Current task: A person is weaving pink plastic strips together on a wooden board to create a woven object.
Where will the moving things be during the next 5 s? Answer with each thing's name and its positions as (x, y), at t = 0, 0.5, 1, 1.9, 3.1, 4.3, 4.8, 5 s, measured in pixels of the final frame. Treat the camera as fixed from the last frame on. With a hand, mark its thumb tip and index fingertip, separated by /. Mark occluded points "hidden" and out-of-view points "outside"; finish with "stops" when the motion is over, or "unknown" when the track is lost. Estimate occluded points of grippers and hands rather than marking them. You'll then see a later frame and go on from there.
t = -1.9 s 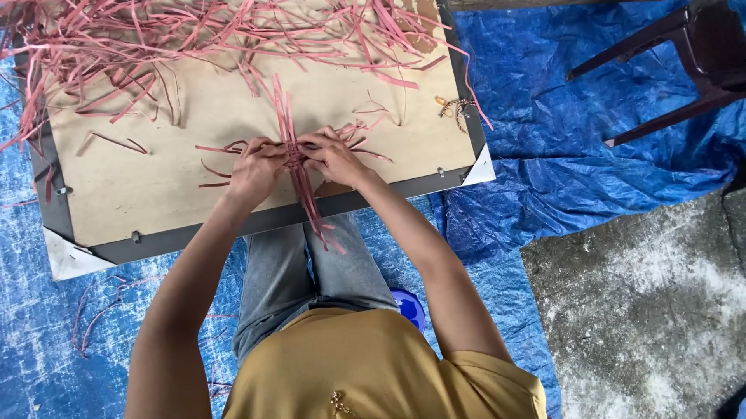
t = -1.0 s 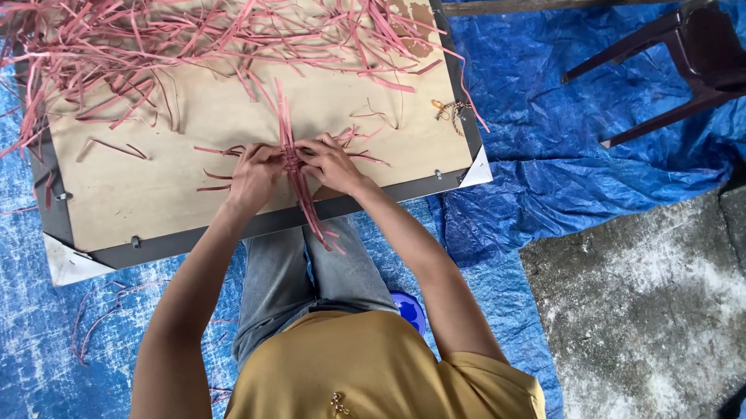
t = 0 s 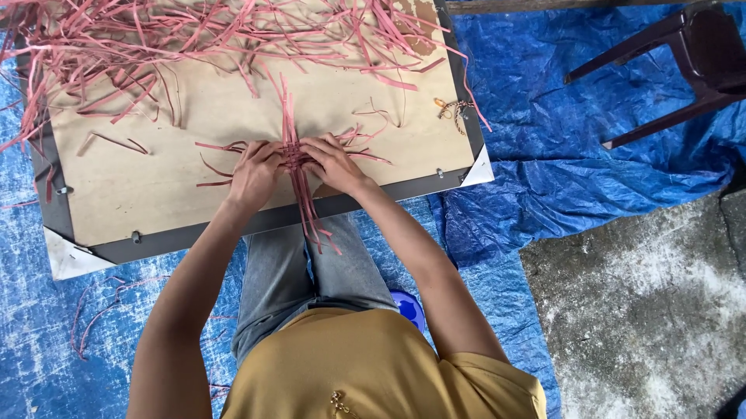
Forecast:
left hand: (288, 170)/(283, 160) (292, 171)/(287, 159) (292, 174)/(288, 158) (283, 169)/(301, 149) (281, 169)/(299, 149) (281, 172)/(282, 151) stops
right hand: (301, 166)/(298, 150) (300, 165)/(296, 151) (302, 162)/(293, 148) (306, 167)/(304, 163) (299, 175)/(301, 171) (296, 165)/(295, 154) (298, 165)/(293, 144) (296, 168)/(296, 151)

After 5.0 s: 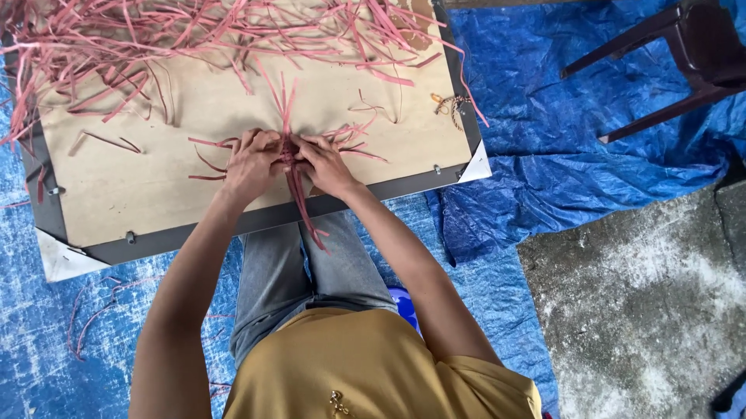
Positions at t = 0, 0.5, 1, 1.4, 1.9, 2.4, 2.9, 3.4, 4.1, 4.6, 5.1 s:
left hand: (289, 170)/(281, 149) (270, 155)/(267, 150) (271, 159)/(275, 169) (279, 160)/(288, 157) (276, 163)/(284, 163) (278, 167)/(283, 163) (279, 171)/(275, 156) (279, 171)/(273, 163) (278, 169)/(275, 158) stops
right hand: (292, 166)/(292, 150) (294, 165)/(300, 158) (296, 169)/(292, 136) (295, 167)/(291, 136) (297, 169)/(293, 150) (296, 168)/(289, 142) (294, 167)/(291, 152) (294, 163)/(296, 161) (299, 166)/(281, 131) stops

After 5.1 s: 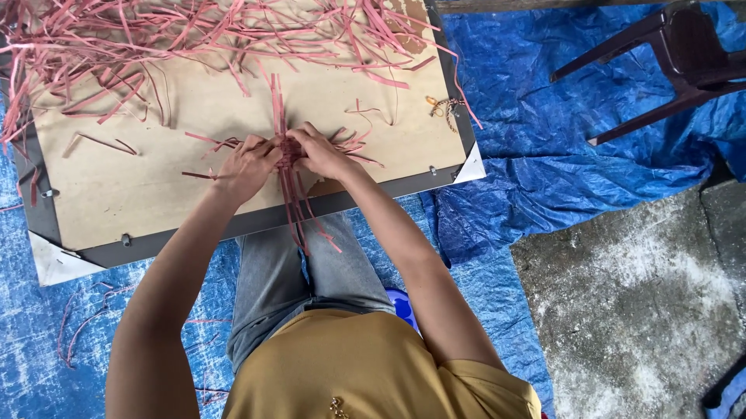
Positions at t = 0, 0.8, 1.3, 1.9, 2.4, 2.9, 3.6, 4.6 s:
right hand: (294, 168)/(285, 133) (293, 170)/(291, 137) (294, 168)/(282, 131) (291, 169)/(282, 136) (295, 167)/(278, 136) (299, 162)/(286, 140) (295, 161)/(292, 147) (296, 164)/(295, 147)

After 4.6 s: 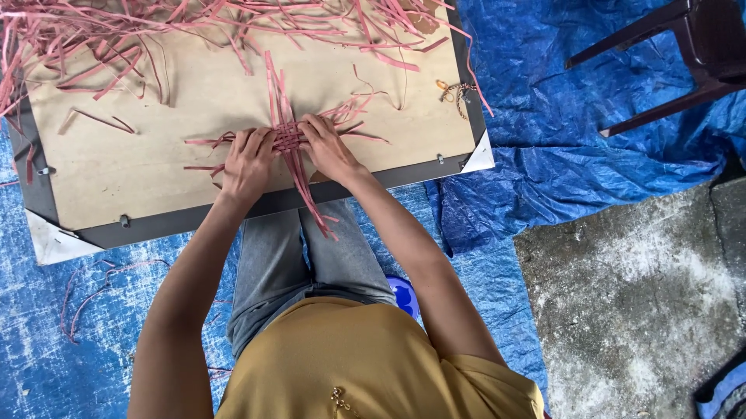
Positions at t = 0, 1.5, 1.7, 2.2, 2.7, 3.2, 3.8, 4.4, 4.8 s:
left hand: (281, 149)/(274, 131) (282, 150)/(270, 145) stops
right hand: (299, 146)/(297, 128) (300, 142)/(296, 139) (298, 144)/(298, 141) (295, 145)/(300, 147) (298, 146)/(298, 142) (296, 144)/(300, 146) (296, 146)/(297, 144) (301, 145)/(295, 135) (301, 146)/(290, 129)

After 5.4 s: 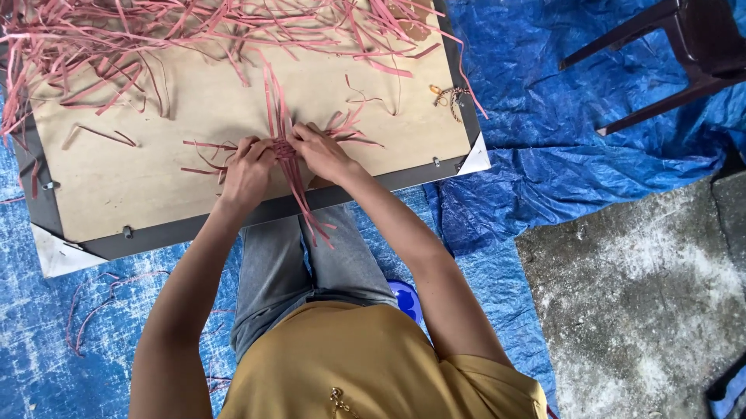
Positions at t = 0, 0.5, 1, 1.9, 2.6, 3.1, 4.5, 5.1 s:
single pink plastic strip: hidden hidden hidden hidden hidden hidden (251, 157) (243, 122)
left hand: (276, 160)/(271, 157) (273, 161)/(272, 147) (274, 152)/(270, 148) (133, 88)/(122, 54) (179, 68)/(197, 52) (167, 45)/(175, 7) (259, 173)/(257, 150) (241, 121)/(248, 86)
right hand: (295, 149)/(288, 143) (297, 150)/(287, 142) (301, 154)/(296, 152) (313, 157)/(289, 141) (310, 157)/(291, 139) (313, 158)/(290, 143) (295, 158)/(291, 145) (298, 159)/(294, 145)

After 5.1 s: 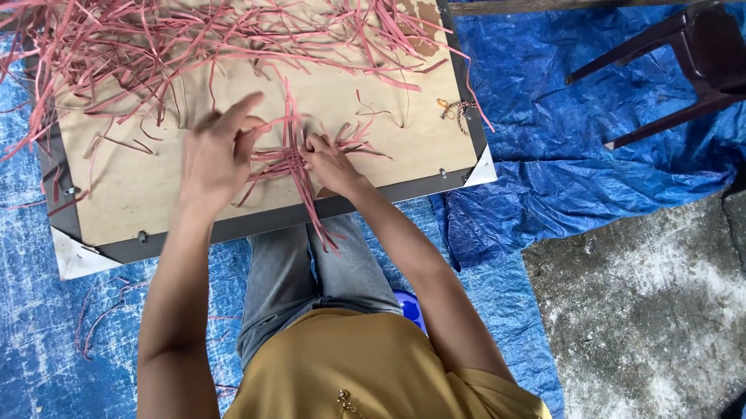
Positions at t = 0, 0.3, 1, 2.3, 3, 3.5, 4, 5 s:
single pink plastic strip: (255, 130) (270, 99) (254, 167) (269, 177) (270, 180) (265, 179) (261, 187) (215, 221)
left hand: (253, 130)/(261, 97) (261, 99)/(270, 97) (259, 172)/(256, 170) (279, 193)/(277, 192) (276, 186)/(274, 186) (272, 181)/(271, 181) (247, 193)/(246, 191) (185, 221)/(186, 216)
right hand: (306, 167)/(302, 153) (305, 167)/(301, 154) (306, 168)/(301, 156) (304, 167)/(301, 155) (303, 169)/(298, 157) (305, 167)/(302, 166) (288, 166)/(302, 165) (275, 190)/(301, 163)

